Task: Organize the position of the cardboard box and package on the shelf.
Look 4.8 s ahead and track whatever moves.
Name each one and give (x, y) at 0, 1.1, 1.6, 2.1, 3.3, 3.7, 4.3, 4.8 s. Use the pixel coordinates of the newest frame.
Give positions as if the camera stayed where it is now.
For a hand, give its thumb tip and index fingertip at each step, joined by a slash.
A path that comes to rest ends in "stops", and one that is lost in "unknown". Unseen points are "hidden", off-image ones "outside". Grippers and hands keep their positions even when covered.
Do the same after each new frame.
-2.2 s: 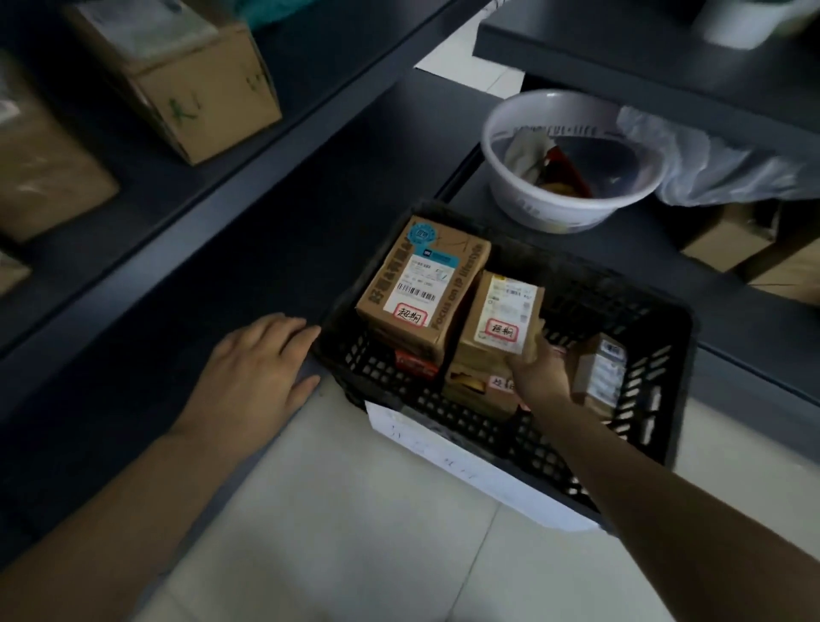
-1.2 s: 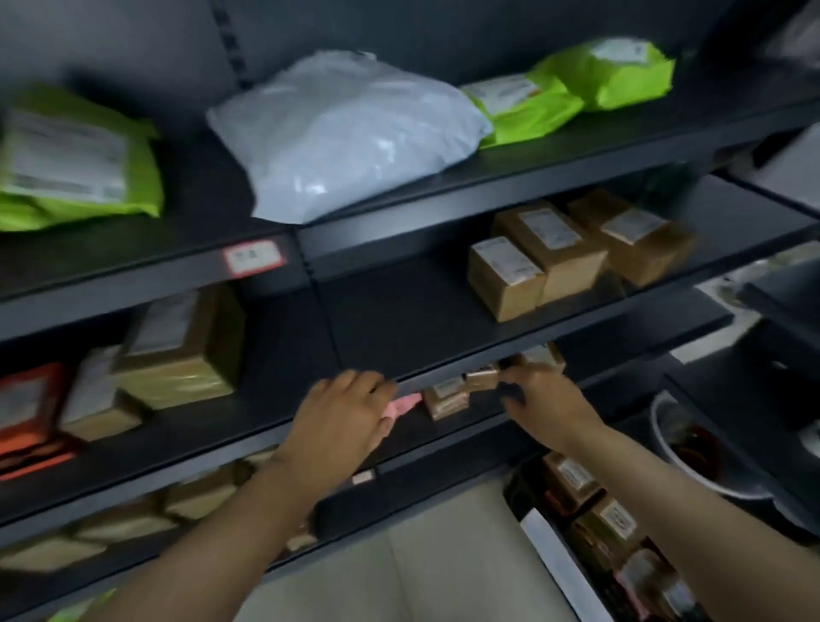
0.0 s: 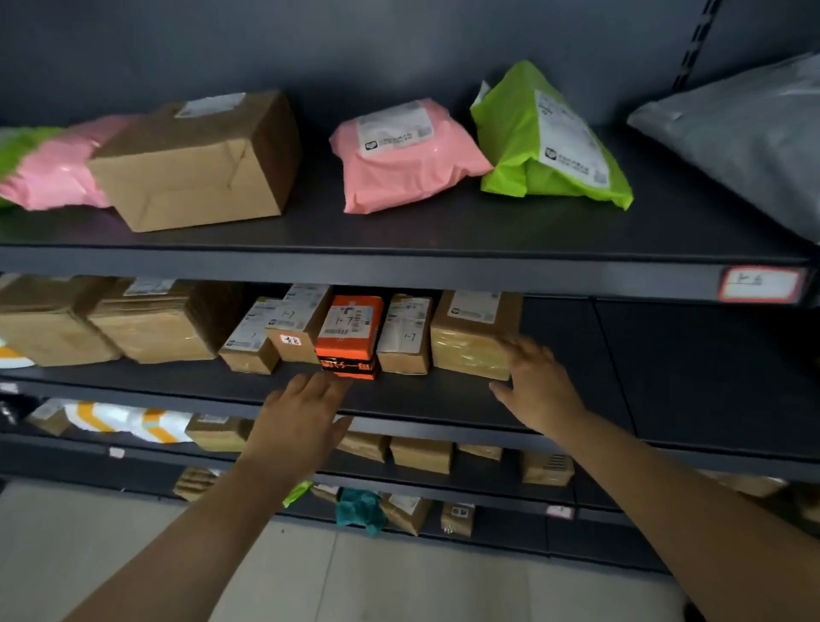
cardboard box with yellowish tape: (475, 332) (530, 355) (570, 358) (673, 371) (739, 361) stops
flat small cardboard box with white label: (405, 333) (405, 333) (434, 341) (524, 354) (581, 350) (590, 352) stops
orange and black box: (350, 335) (350, 335) (350, 335) (350, 335) (361, 341) (426, 346) (451, 338) (502, 346)
tall small cardboard box with number sticker: (300, 322) (300, 322) (300, 322) (300, 322) (300, 322) (300, 322) (309, 317) (354, 330)
left hand: (340, 436)/(341, 390) (397, 389)/(401, 359) (421, 400)/(429, 368) (524, 405)/(529, 366) (381, 375)/(359, 339) (406, 382)/(429, 351) (318, 346)/(304, 310) (365, 355)/(355, 331)
right hand: (489, 379)/(495, 330) (471, 397)/(510, 370) (511, 388)/(563, 357) (641, 411)/(695, 378) (554, 383)/(567, 345) (457, 388)/(471, 343) (417, 365)/(449, 333) (472, 367)/(502, 339)

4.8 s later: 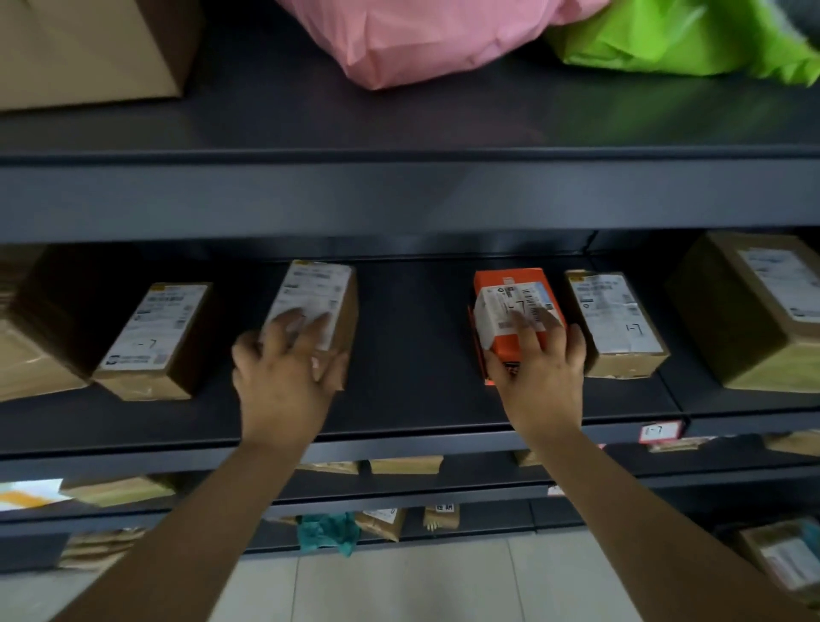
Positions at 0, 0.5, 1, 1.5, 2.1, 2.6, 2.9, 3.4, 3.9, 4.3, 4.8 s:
orange and black box: (516, 321) (533, 322) stops
tall small cardboard box with number sticker: (311, 318) (372, 327) (377, 334) (372, 334) (414, 324) (418, 331) (418, 331) (418, 331) (446, 318) (467, 321) (467, 321)
small narrow cardboard box with white label: (156, 340) (156, 340) (156, 340) (156, 340) (154, 338) (178, 350) (203, 350) (279, 350) (329, 341) (339, 340) (339, 340)
left hand: (342, 354)/(319, 321) (412, 377)/(383, 329) (391, 396)/(373, 317) (256, 442)/(214, 365) (157, 402)/(156, 349) (140, 378)/(152, 356) (152, 377)/(165, 355) (248, 379)/(257, 344) (303, 377)/(304, 332) (108, 365)/(107, 314) outside
right hand: (490, 353)/(521, 311) (491, 372)/(512, 329) (498, 381)/(511, 322) (360, 383)/(375, 327) (333, 385)/(338, 330) (182, 364)/(213, 360) (208, 372)/(235, 371) (293, 381)/(301, 350) (393, 354)/(404, 308) (206, 354)/(229, 313) outside

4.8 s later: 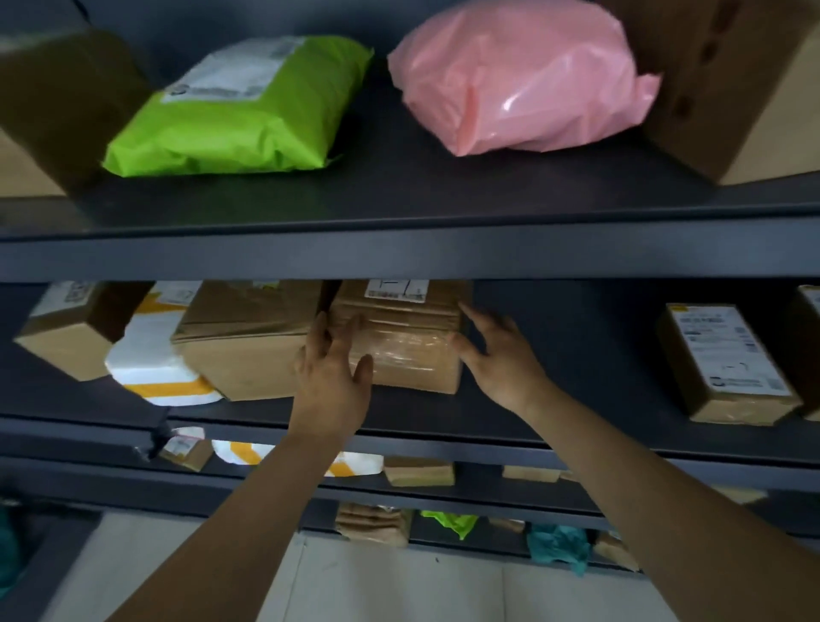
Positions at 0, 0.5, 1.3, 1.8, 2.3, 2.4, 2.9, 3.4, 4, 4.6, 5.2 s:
crumpled cardboard box with clear tape: (401, 333) (406, 328) (568, 342) (603, 340) (614, 333) stops
large cardboard box with torn label: (250, 337) (250, 337) (250, 337) (250, 337) (250, 337) (250, 337) (250, 337) (277, 326) (349, 362) (407, 363) (462, 332)
left hand: (365, 355)/(353, 312) (362, 368)/(365, 332) (534, 393)/(513, 349) (547, 422)/(541, 369) (323, 449)/(316, 395) (262, 449)/(256, 394) (119, 421)/(110, 374) (189, 337)/(192, 323) (252, 399)/(252, 406) (338, 440)/(315, 367) (293, 421)/(290, 359)
right hand: (448, 329)/(461, 290) (445, 340)/(463, 312) (650, 369)/(667, 347) (699, 367)/(714, 350) (485, 429)/(482, 387) (433, 435)/(431, 389) (237, 370)/(238, 316) (279, 366)/(277, 350) (381, 429)/(363, 414) (462, 453)/(439, 415) (497, 394)/(485, 355)

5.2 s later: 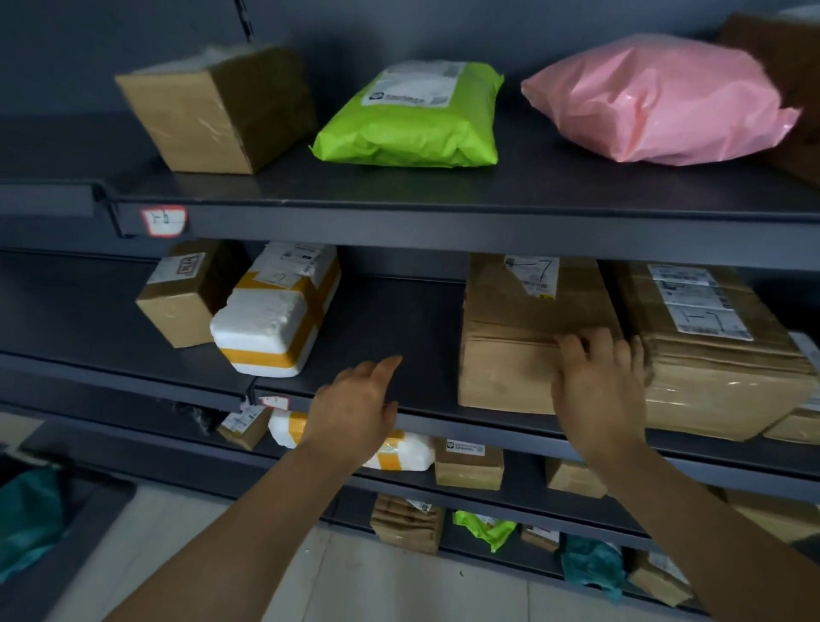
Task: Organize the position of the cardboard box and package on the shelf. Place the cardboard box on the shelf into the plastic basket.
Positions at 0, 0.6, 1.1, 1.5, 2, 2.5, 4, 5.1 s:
white foam box with yellow tape: (277, 309) (277, 309) (269, 311) (332, 326) (371, 330) (379, 324) (381, 316) (381, 316)
brown cardboard box with white label and red sticker: (190, 292) (190, 292) (190, 292) (190, 292) (190, 292) (190, 292) (218, 308) (249, 352)
left hand: (397, 391)/(398, 336) (208, 357)/(209, 316) (231, 356)/(234, 310) (289, 369)/(303, 339) (327, 395)/(339, 366) (328, 386)/(344, 331) (172, 338)/(175, 304) (167, 418)/(183, 383)
right hand: (584, 387)/(575, 351) (303, 369)/(316, 332) (254, 353)/(273, 317) (326, 357)/(342, 351) (370, 386)/(384, 373) (390, 394)/(393, 338) (190, 323)/(203, 311) (219, 381)/(241, 346)

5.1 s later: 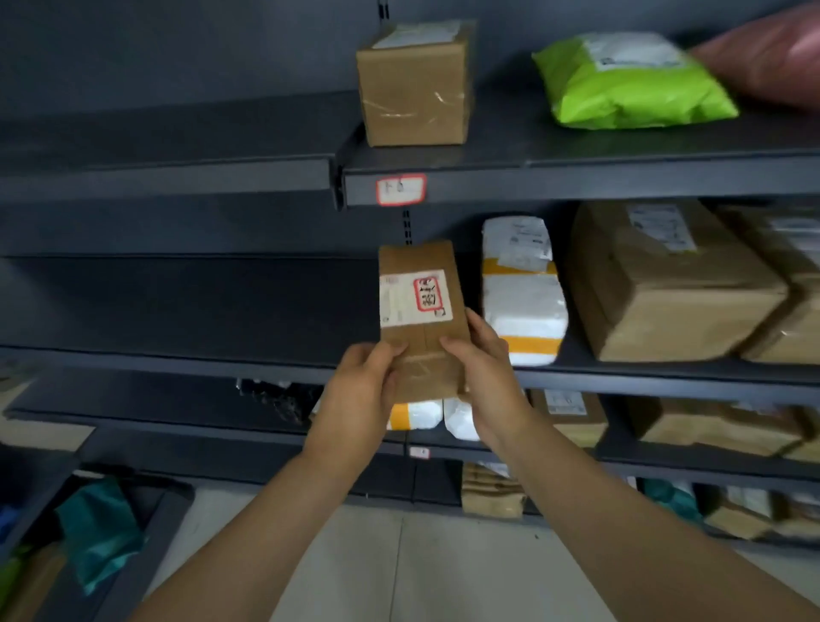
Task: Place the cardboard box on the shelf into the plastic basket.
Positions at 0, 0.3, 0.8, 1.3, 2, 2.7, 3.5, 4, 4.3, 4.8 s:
brown cardboard box with white label and red sticker: (422, 318) (640, 367) outside outside outside outside outside outside outside outside
left hand: (392, 376)/(401, 343) (646, 455)/(626, 386) outside outside outside outside outside outside outside outside
right hand: (441, 337)/(446, 306) (696, 454)/(692, 389) outside outside unknown

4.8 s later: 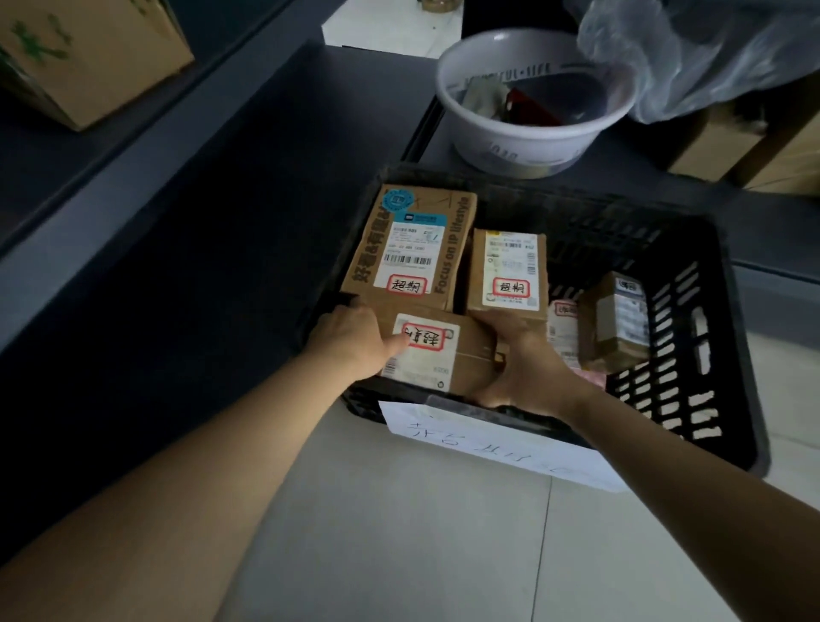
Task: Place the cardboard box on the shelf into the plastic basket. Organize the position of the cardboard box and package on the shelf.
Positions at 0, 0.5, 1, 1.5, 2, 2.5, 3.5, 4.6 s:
brown cardboard box with white label and red sticker: (420, 349) (487, 371) (587, 391) (585, 410) (580, 412) outside hidden hidden
left hand: (407, 334)/(366, 315) (455, 339)/(437, 347) (537, 409)/(533, 356) (519, 415)/(538, 379) (503, 369)/(527, 341) unknown
right hand: (469, 399)/(468, 313) (544, 389)/(540, 368) (651, 395)/(638, 367) (652, 383)/(645, 378) (641, 400)/(630, 389) unknown

